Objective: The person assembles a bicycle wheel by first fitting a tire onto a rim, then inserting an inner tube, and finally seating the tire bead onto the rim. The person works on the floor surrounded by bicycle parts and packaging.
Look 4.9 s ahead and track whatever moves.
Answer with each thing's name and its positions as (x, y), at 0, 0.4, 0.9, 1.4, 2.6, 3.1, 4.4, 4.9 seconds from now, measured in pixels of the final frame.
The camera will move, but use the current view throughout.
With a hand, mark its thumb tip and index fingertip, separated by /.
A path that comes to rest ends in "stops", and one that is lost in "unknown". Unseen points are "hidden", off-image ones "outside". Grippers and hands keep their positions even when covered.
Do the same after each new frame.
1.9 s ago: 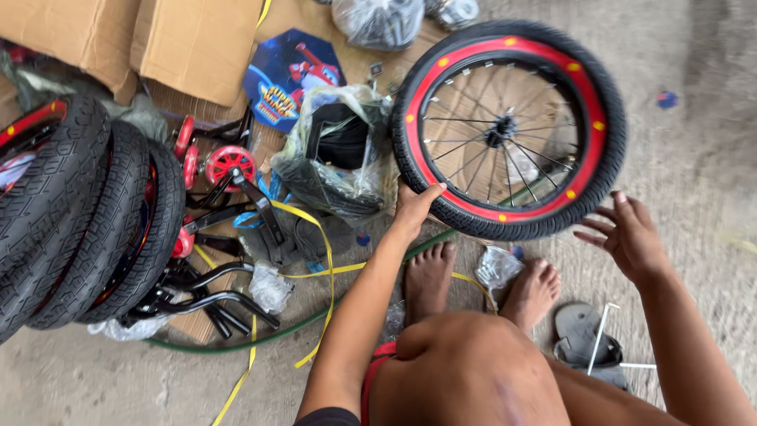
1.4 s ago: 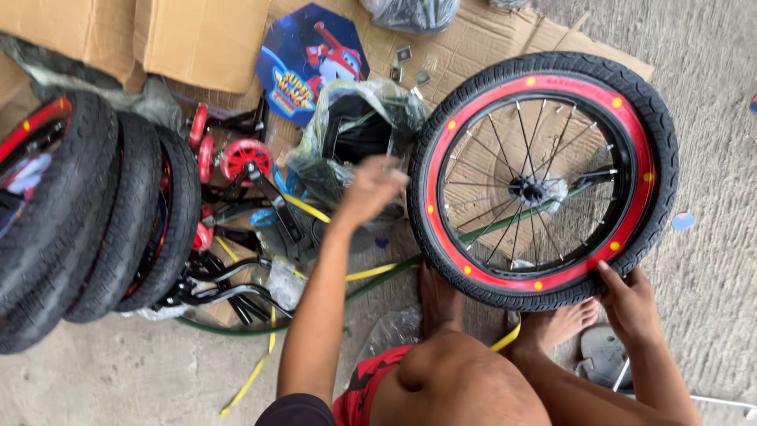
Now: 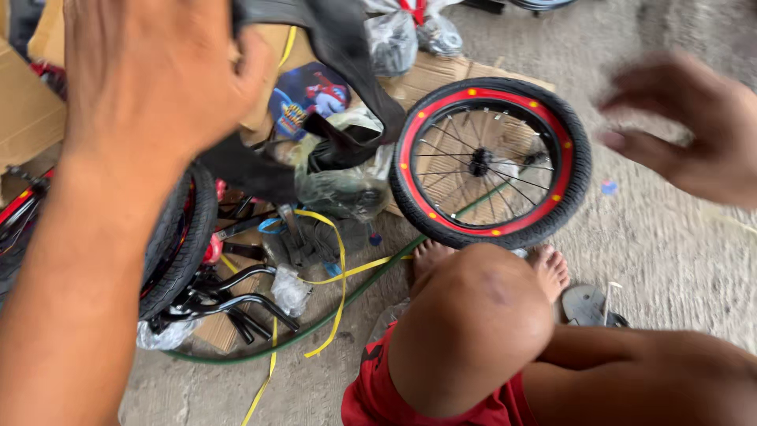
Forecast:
black rubber inner tube: (337, 71) (485, 53) (370, 88) (499, 59) (483, 162) (474, 146) (480, 160) (466, 162)
left hand: (222, 43)/(197, 10) (428, 83)/outside outside (661, 70)/(697, 57) (396, 224)/(397, 225) (446, 131)/(443, 129) (464, 150)/(447, 122) (439, 135)/(432, 96)
right hand: (611, 145)/(625, 88) (558, 131)/(549, 36) (492, 364)/(469, 227) unknown

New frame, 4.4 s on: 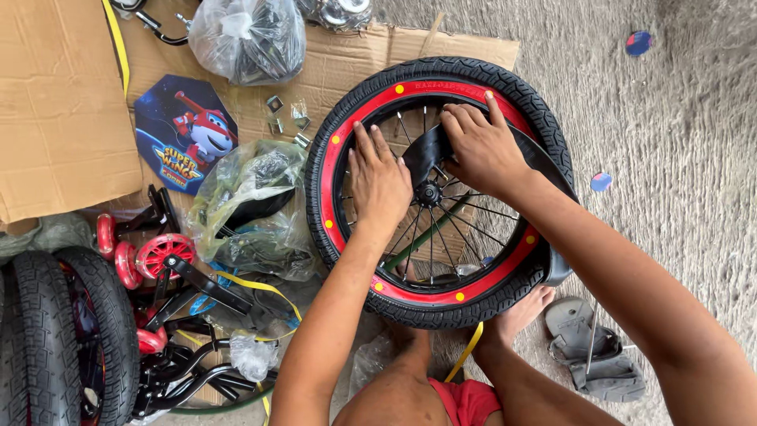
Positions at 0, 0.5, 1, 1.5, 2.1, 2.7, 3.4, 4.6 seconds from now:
spoked bicycle wheel with red and black tire: (435, 193) (437, 191) (438, 187) (437, 183) (436, 181) (442, 185) (430, 176) (439, 174)
black rubber inner tube: (428, 151) (410, 161) (408, 165) (407, 165) (410, 175) (407, 168) (412, 146) (414, 117)
left hand: (401, 159)/(372, 126) (367, 141)/(342, 93) (366, 140)/(341, 100) (368, 137)/(342, 99) (365, 118)/(340, 108) (372, 132)/(346, 97) (381, 127)/(371, 99) (407, 135)/(391, 104)
right hand: (446, 167)/(445, 113) (447, 166)/(440, 118) (446, 169)/(437, 121) (449, 145)/(435, 120) (447, 152)/(436, 131) (446, 153)/(435, 130) (444, 129)/(425, 99) (441, 130)/(419, 84)

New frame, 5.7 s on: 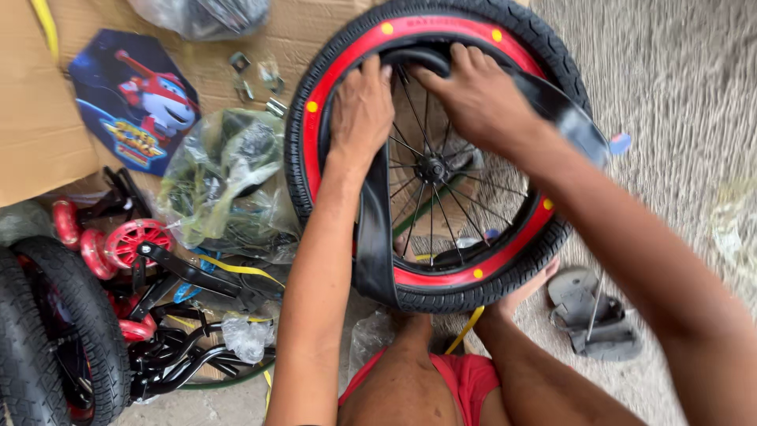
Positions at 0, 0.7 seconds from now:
black rubber inner tube: (414, 62) (488, 104)
right hand: (444, 91)/(417, 63) (583, 239)/(560, 245)

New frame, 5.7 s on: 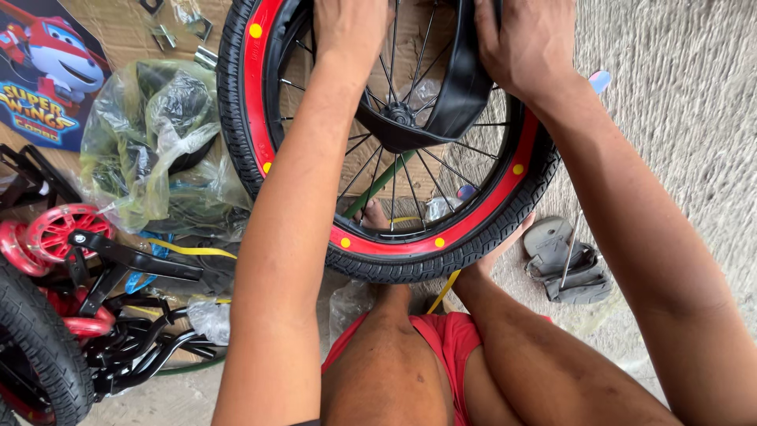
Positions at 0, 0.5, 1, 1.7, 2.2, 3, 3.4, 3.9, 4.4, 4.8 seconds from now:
spoked bicycle wheel with red and black tire: hidden (385, 117) (397, 119) (353, 98) (372, 67) (383, 98) (391, 104) (382, 113) stops
black rubber inner tube: hidden (441, 101) (453, 85) outside outside (296, 6) (269, 35) (252, 105) (272, 124) (286, 101)

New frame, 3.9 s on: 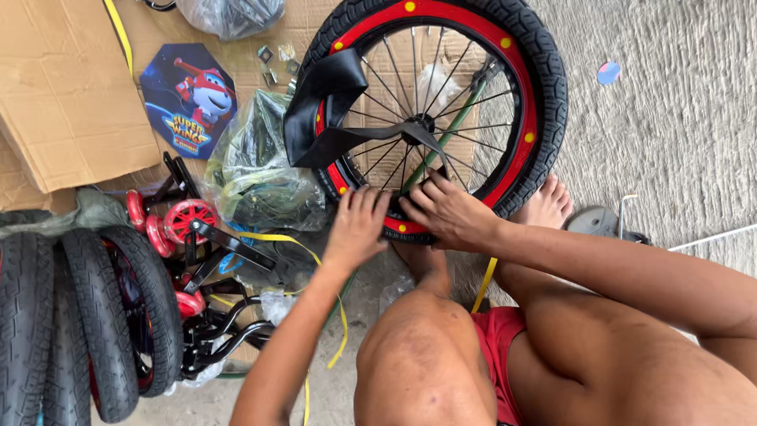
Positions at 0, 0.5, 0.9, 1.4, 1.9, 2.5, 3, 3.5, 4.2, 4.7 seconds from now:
black rubber inner tube: (329, 106) (342, 127) (352, 104) (353, 85) (363, 91) (431, 86) (460, 93) (503, 98) (476, 96) (502, 98)
left hand: (389, 245)/(385, 193) (399, 243)/(403, 214) (378, 228)/(388, 202) (398, 244)/(399, 211) (414, 239)/(409, 211) (395, 225)/(397, 204) (433, 250)/(425, 207) (421, 250)/(415, 200) (418, 225)/(420, 220) (407, 246)/(400, 189)
right hand: (436, 248)/(402, 195) (446, 250)/(420, 207) (426, 246)/(409, 209) (449, 255)/(420, 204) (443, 239)/(418, 203) (448, 251)/(420, 194) (453, 256)/(433, 211) (472, 256)/(432, 205) (455, 248)/(443, 216) (464, 249)/(431, 195)

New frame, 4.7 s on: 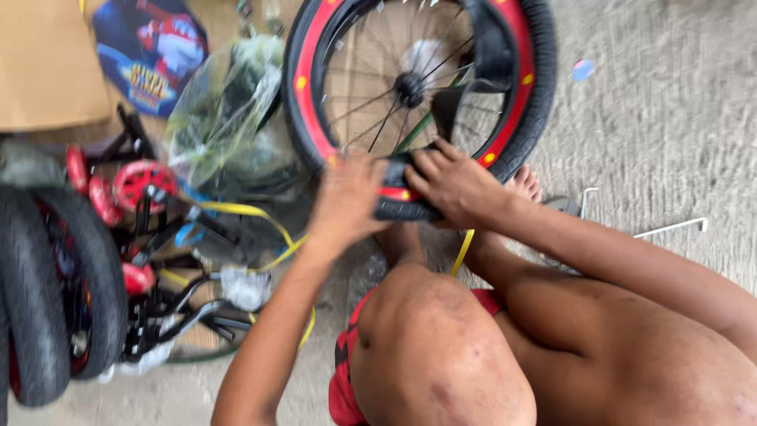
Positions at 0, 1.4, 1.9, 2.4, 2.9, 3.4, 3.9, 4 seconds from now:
spoked bicycle wheel with red and black tire: (416, 88) (414, 98) (411, 100) (413, 105) (406, 101) (416, 100) stops
black rubber inner tube: (485, 71) (482, 96) (474, 114) (474, 129) (468, 118) (481, 140) (475, 155) (479, 157)
left hand: (379, 220)/(376, 160) (375, 223)/(377, 198) (351, 213)/(353, 192) (346, 213)/(353, 196) (330, 208)/(332, 178) (373, 218)/(378, 187) (342, 207)/(358, 171) (358, 224)/(372, 178)
right hand: (436, 225)/(407, 168) (423, 239)/(403, 180) (417, 237)/(390, 179) (418, 232)/(407, 206) (423, 231)/(408, 178) (430, 195)/(416, 184) (425, 206)/(413, 187) (429, 205)/(416, 182)

